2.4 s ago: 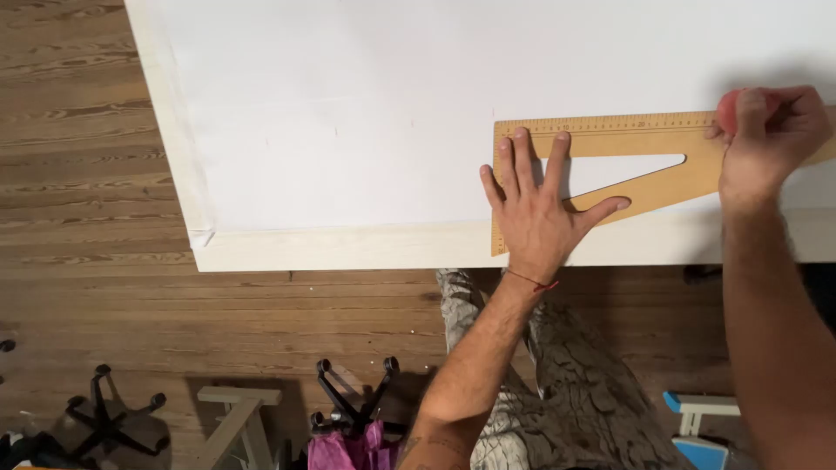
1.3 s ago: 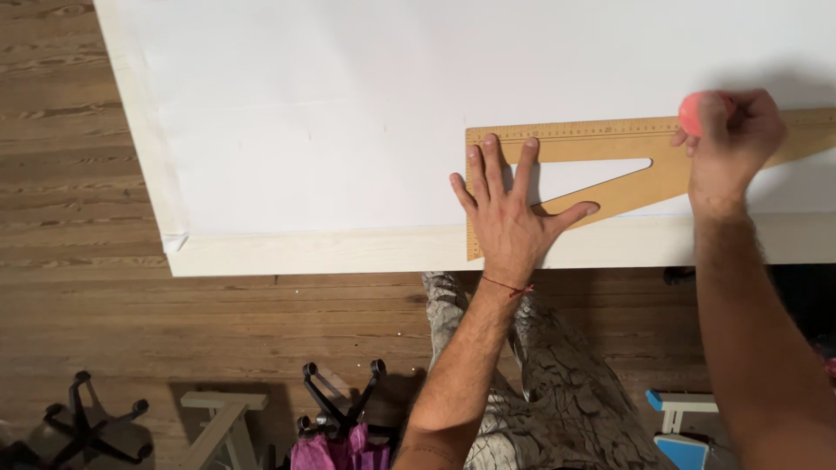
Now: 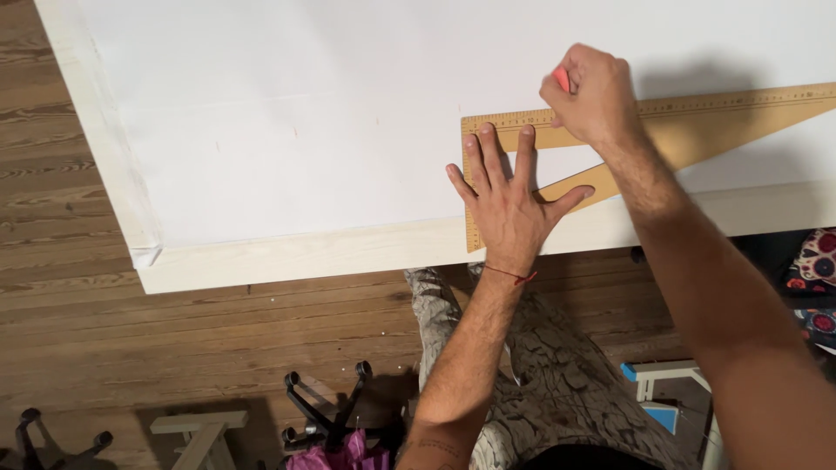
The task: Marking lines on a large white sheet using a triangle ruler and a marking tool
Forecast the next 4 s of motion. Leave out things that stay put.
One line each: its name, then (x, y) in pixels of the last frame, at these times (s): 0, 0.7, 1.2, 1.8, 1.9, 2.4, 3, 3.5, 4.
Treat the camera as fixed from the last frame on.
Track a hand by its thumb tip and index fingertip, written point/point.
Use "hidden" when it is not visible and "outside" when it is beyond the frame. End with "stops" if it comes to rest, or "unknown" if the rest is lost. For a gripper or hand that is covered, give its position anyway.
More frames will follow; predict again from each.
tan triangle ruler: (669, 136) (655, 144) (765, 128) (762, 126) (759, 127) (776, 117) (758, 116) (796, 110) outside
pink tailor's chalk: (562, 80) (670, 86) (775, 77) (770, 71) (751, 67) (653, 67) (651, 66) (674, 60) (818, 48)
left hand: (594, 190)/(524, 124) (596, 191)/(531, 126) (689, 178)/(626, 109) (685, 175)/(625, 109) (684, 175)/(623, 109) (691, 173)/(619, 109) (680, 172)/(611, 107) (694, 169)/(629, 102) (774, 162)/(710, 93)
right hand: (552, 81)/(566, 97) (670, 72)/(674, 84) (781, 62)/(776, 85) (773, 60)/(773, 71) (744, 62)/(746, 66) (640, 70)/(645, 89) (637, 69)/(657, 82) (665, 62)/(678, 73) (819, 37)/(825, 48)

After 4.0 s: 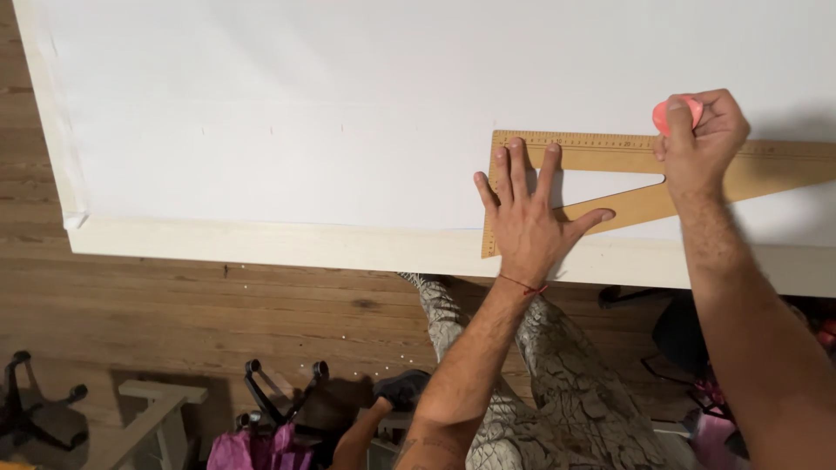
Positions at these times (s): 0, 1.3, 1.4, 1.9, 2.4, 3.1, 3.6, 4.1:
tan triangle ruler: (661, 191) (680, 176) (679, 175) (676, 173) (668, 172) (680, 170) (704, 195) (738, 195)
pink tailor's chalk: (675, 115) (598, 113) (599, 112) (590, 112) (593, 110) (595, 106) (720, 126) (748, 124)
left hand: (612, 215)/(553, 143) (611, 212)/(547, 146) (611, 212)/(548, 146) (614, 211)/(547, 145) (612, 212)/(548, 145) (615, 216)/(551, 141) (667, 219)/(604, 145) (699, 213)/(637, 143)
right hand: (676, 105)/(681, 116) (592, 117)/(584, 124) (593, 116)/(584, 123) (584, 113)/(581, 123) (584, 115)/(590, 126) (585, 105)/(599, 122) (718, 115)/(718, 112) (748, 115)/(740, 116)

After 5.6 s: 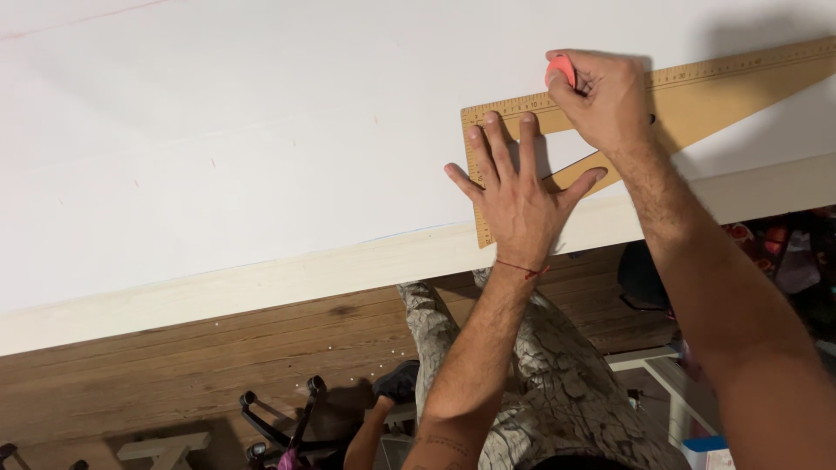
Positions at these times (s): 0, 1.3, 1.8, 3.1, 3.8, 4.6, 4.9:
tan triangle ruler: (664, 115) (646, 138) (742, 108) (716, 121) (763, 82) stops
pink tailor's chalk: (562, 72) (663, 51) (752, 36) (699, 34) (648, 45) (650, 36) (641, 44)
left hand: (603, 173)/(524, 115) (611, 177)/(526, 114) (671, 161)/(617, 92) (644, 181)/(608, 109) stops
right hand: (557, 67)/(553, 79) (666, 48)/(646, 53) (752, 33)/(743, 16) (691, 36)/(689, 21) (647, 46)/(630, 53) (646, 28)/(634, 32) (636, 40)/(626, 27)

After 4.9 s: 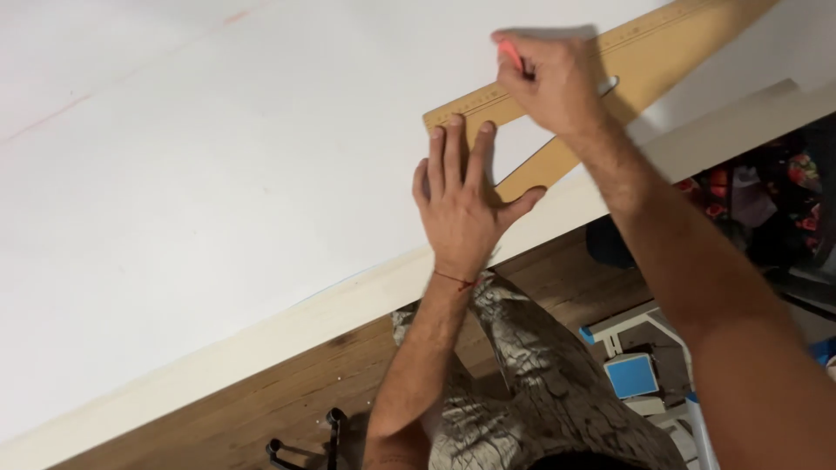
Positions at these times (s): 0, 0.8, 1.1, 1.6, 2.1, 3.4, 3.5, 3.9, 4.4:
pink tailor's chalk: (509, 55) (616, 21) (606, 18) (599, 14) (605, 11) outside outside outside outside
right hand: (503, 53)/(490, 42) (618, 28)/(599, 36) (607, 15)/(587, 14) (602, 15)/(591, 29) outside/(633, 39) outside/(706, 8) outside/(711, 25) outside/(725, 28) outside/(703, 34)

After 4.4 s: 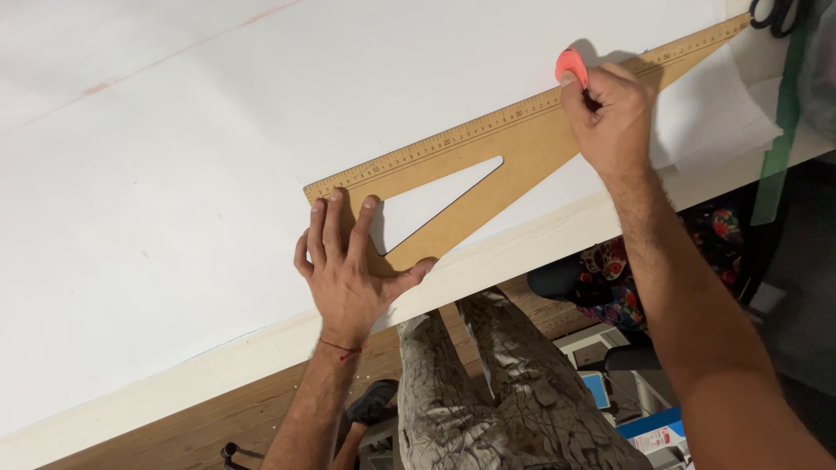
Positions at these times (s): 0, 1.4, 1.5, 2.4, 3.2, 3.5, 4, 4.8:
tan triangle ruler: (512, 157) (518, 158) (518, 156) (517, 156) (524, 153) (523, 155) (516, 160) (213, 395)
pink tailor's chalk: (572, 68) (607, 148) (649, 143) (670, 32) (698, 98) (696, 96) (672, 107) (336, 375)
left hand: (434, 259)/(371, 202) (437, 267)/(370, 200) (437, 267)/(370, 200) (441, 262)/(376, 203) (441, 262)/(379, 201) (436, 260)/(377, 202) (430, 270)/(371, 208) outside
right hand: (568, 72)/(589, 115) (606, 148)/(604, 162) (647, 145)/(638, 153) (667, 39)/(669, 82) (704, 105)/(685, 97) (700, 104)/(685, 92) (682, 111)/(672, 91) (334, 383)/(340, 366)

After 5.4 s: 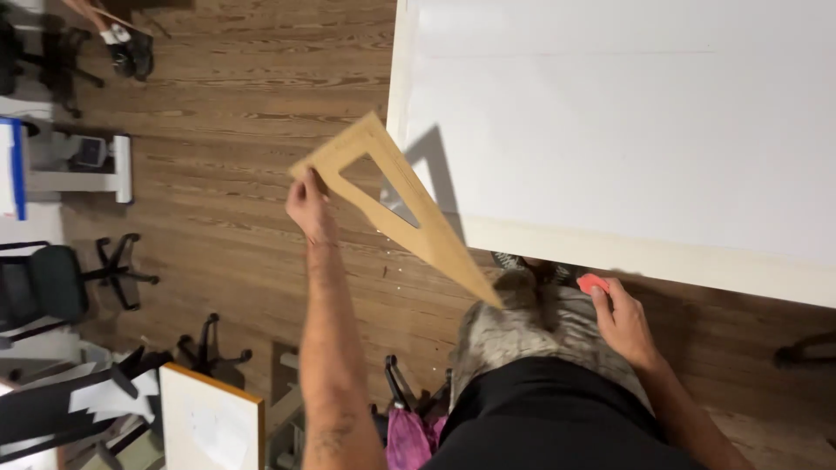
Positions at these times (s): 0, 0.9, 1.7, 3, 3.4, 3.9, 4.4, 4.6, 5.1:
tan triangle ruler: (418, 232) (420, 175) (415, 168) (415, 164) (412, 165) (413, 166) (414, 168) (416, 166) (410, 170)
pink tailor's chalk: (592, 283) (423, 274) (416, 263) (473, 132) (457, 45) (461, 47) (437, 153) (439, 214) (438, 277)
left hand: (307, 171)/(313, 176) (424, 118)/(413, 64) (425, 115)/(417, 64) (430, 116)/(417, 65) (425, 116)/(415, 65) (427, 117)/(415, 66) (428, 115)/(416, 64) (429, 115)/(416, 63) (414, 117)/(396, 66)
right hand: (590, 285)/(588, 280) (421, 277)/(422, 271) (416, 264)/(411, 261) (466, 130)/(475, 126) (458, 49)/(449, 59) (463, 45)/(464, 58) (436, 157)/(432, 151) (436, 223)/(435, 209) (437, 280)/(440, 284)

